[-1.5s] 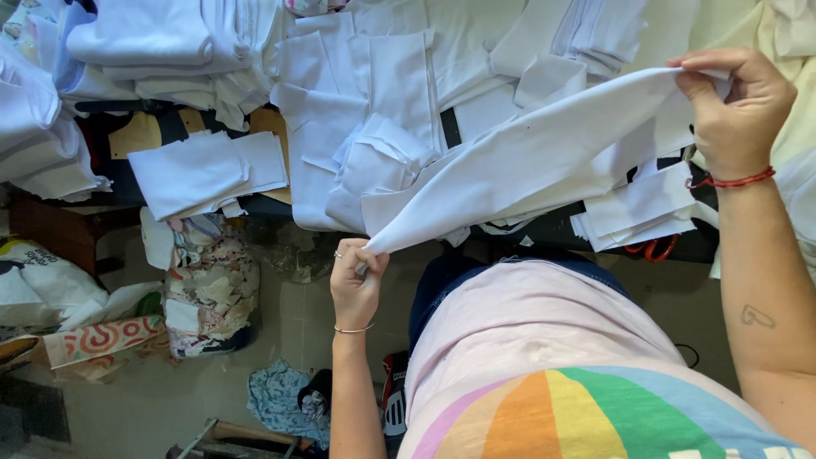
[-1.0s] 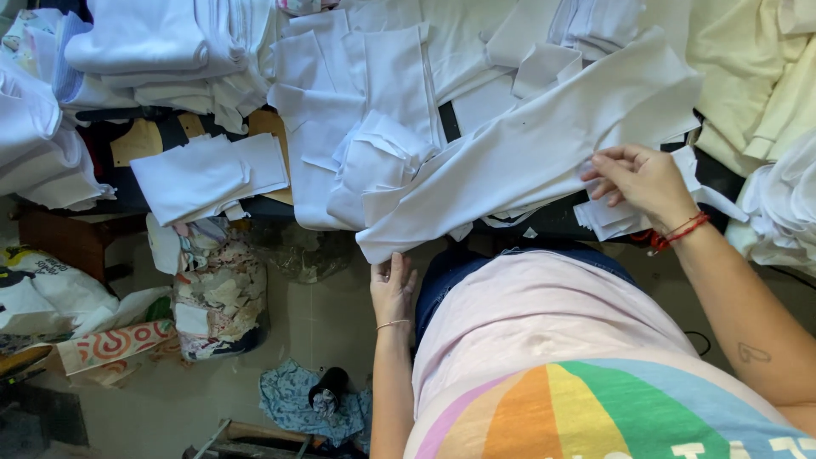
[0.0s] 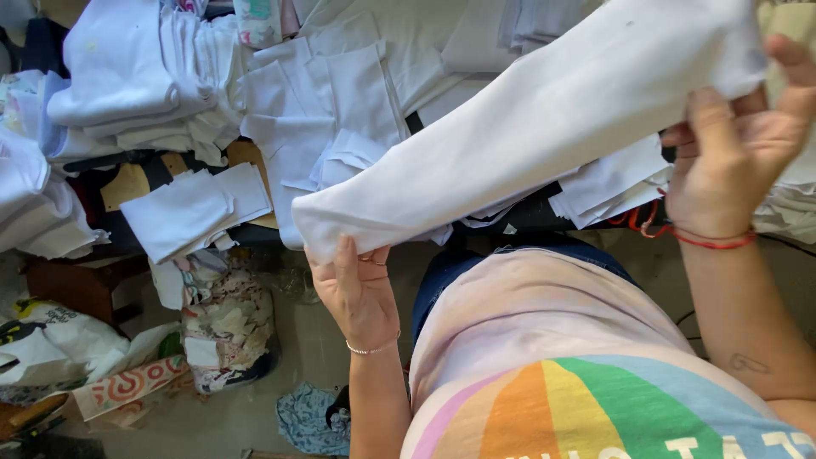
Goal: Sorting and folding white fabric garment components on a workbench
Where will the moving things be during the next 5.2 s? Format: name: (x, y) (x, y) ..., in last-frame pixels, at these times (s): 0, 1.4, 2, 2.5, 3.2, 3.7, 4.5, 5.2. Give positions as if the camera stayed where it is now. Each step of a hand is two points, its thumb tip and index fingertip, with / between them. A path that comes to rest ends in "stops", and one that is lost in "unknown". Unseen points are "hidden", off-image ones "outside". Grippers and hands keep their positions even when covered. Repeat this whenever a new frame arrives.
long white fabric panel: (529, 134) (494, 158) (497, 158) (496, 153) (478, 173) (466, 179) (457, 199) (486, 183)
stack of long white fabric panels: (465, 219) (465, 219) (465, 219) (465, 219) (501, 209) (493, 197) (486, 211) (502, 201)
stack of white fabric rectangles: (615, 182) (615, 182) (623, 163) (731, 108) (517, 149) (515, 144) (476, 177) (533, 151)
left hand: (347, 240)/(319, 214) (375, 240)/(346, 243) (384, 232)/(368, 233) (381, 237)/(371, 229) (387, 229)/(377, 228) (380, 251)/(376, 235) (364, 246)/(359, 228) (403, 235)/(402, 222)
right hand: (698, 95)/(770, 48) (599, 197)/(604, 181) (600, 177)/(609, 167) (766, 95)/(785, 98) (592, 171)/(579, 186) (541, 151)/(510, 181) (555, 129)/(593, 109) (599, 108)/(620, 102)

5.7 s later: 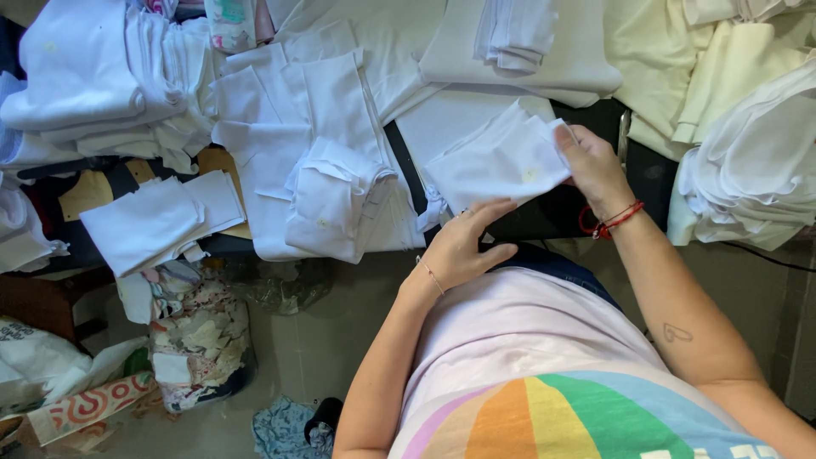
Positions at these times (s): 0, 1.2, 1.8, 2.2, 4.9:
left hand: (513, 247)/(516, 201) outside unknown
right hand: (555, 127)/(547, 134) (523, 161)/(545, 148) (530, 165)/(552, 152) (570, 138)/(563, 141) (467, 288)/(456, 283)

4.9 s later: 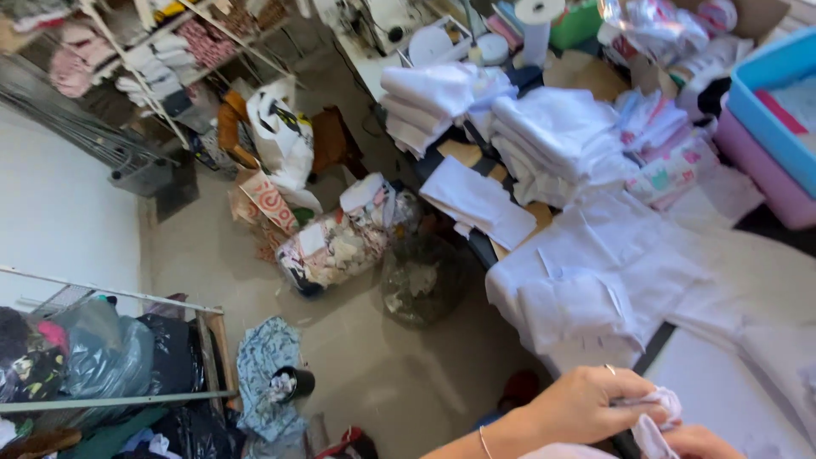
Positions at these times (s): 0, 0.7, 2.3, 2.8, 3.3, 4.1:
long white fabric panel: hidden (688, 416) outside outside hidden hidden
stack of long white fabric panels: hidden (688, 419) outside outside hidden hidden
bundle of white fabric cut pieces: (574, 312) (574, 312) (574, 312) (574, 312) (574, 312) (576, 293)
left hand: (660, 412)/(656, 419) (551, 368)/(549, 369) outside outside (609, 331)/(599, 314) (586, 309)/(564, 282)
right hand: outside/(659, 447) (569, 366)/(570, 355) outside outside (788, 320)/(794, 316) (595, 315)/(602, 306)

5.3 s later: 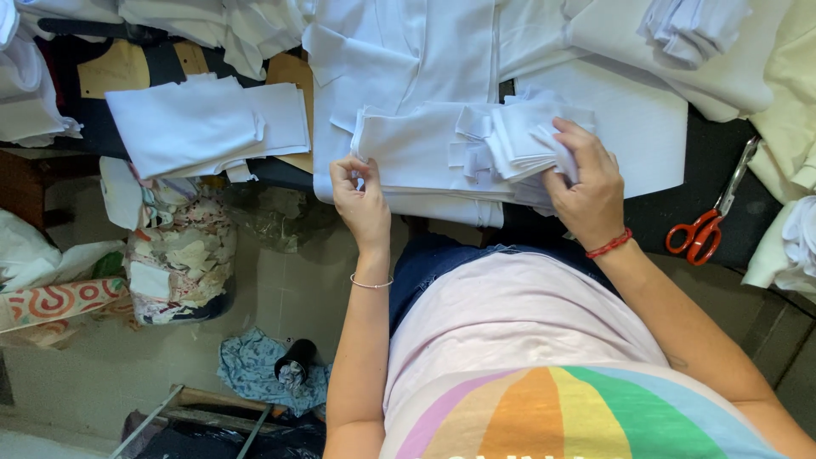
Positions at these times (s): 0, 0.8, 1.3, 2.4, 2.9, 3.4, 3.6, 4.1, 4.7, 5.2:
bundle of white fabric cut pieces: (478, 150) (536, 156) (527, 145) stops
white fabric strip: hidden (616, 143) (587, 145) (571, 176) (464, 172) (314, 119) (315, 139) stops
bunch of narrow white fabric strips: (472, 143) (472, 143) (472, 143) (472, 143) (472, 143) (472, 143) (472, 143) (513, 157) (473, 147) (478, 131)
left hand: (367, 162)/(363, 173) (567, 170)/(563, 148) (544, 151)/(547, 148) (562, 197)/(552, 181) (439, 206)/(444, 196) (322, 132)/(299, 105) (412, 140)/(407, 117) (531, 178)/(535, 152) (480, 168)/(462, 152) (482, 140)/(471, 120)
right hand: (550, 160)/(555, 136) (653, 175)/(640, 169) (559, 183)/(564, 162) (595, 163)/(591, 155) (496, 168)/(501, 139) (690, 139)/(707, 113) (656, 169)/(656, 155) (614, 174)/(610, 162) (629, 199)/(642, 134) (674, 171)/(696, 137)

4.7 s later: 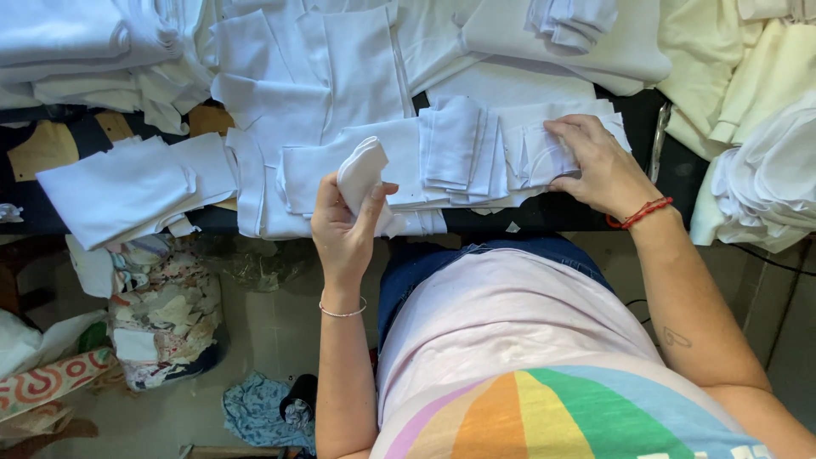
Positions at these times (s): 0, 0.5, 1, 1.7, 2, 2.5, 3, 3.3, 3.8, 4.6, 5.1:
bunch of narrow white fabric strips: (362, 172) (374, 155) (416, 170) (408, 175) stops
small white fabric piece: (593, 134) (612, 137) (598, 151) (405, 153) (395, 152) stops
white fabric rectangle: hidden hidden hidden (572, 142) (567, 140) (566, 148) (524, 194) (462, 206) (256, 212) (250, 192) (250, 192)
white fabric rectangle: hidden hidden hidden hidden hidden hidden (548, 137) hidden hidden (561, 144) (571, 149)
left hand: (381, 189)/(364, 176) (380, 162)/(373, 143) (412, 160)/(390, 119) (397, 155)/(387, 132) (415, 159)/(398, 123) (491, 178)/(502, 166) (517, 199)/(517, 189) (438, 218)/(440, 210) (225, 206)/(228, 200) (511, 187)/(512, 175) (541, 165)/(529, 133)
right hand: (553, 188)/(549, 125) (589, 154)/(602, 119) (594, 150)/(609, 143) (504, 193)/(493, 180) (527, 167)/(552, 143) (583, 155)/(591, 153) (548, 184)/(552, 185) (475, 194)/(476, 194) (434, 201)/(432, 173) (533, 169)/(550, 152) (574, 164)/(574, 156)

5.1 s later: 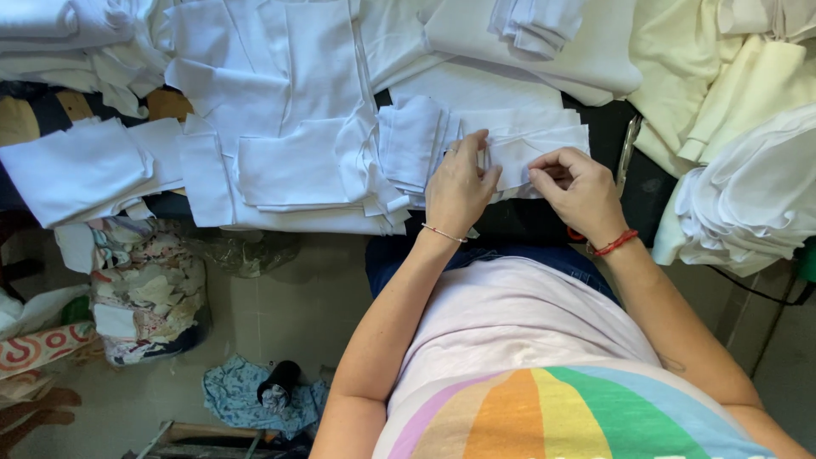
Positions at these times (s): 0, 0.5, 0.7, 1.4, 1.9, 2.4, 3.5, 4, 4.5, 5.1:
white fabric rectangle: (529, 156) (544, 157) (559, 152) (476, 181) (355, 188) (341, 156) (341, 156) (341, 156) (341, 156) hidden
small white fabric tab: hidden hidden hidden hidden (525, 142) (557, 130) (565, 147) (548, 143) (372, 178) (295, 172)
small white fabric tab: hidden hidden hidden hidden (491, 162) (491, 162) (498, 159) (451, 134) (322, 162) (249, 169)
left hand: (497, 171)/(486, 137) (505, 169)/(502, 150) (519, 172)/(517, 173) (439, 169)/(435, 156) (420, 182)/(439, 168) (465, 164)/(484, 149) (503, 152)/(488, 138) (433, 131)/(434, 128) (335, 169)/(332, 140) (273, 171)/(286, 161)
right hand: (533, 171)/(533, 163) (538, 173)/(533, 164) (551, 171)/(553, 134) (521, 209)/(517, 197) (515, 159)/(517, 123) (550, 136)/(558, 123) (567, 130)/(572, 123) (552, 118)/(555, 114) (365, 159)/(368, 146) (291, 185)/(294, 141)

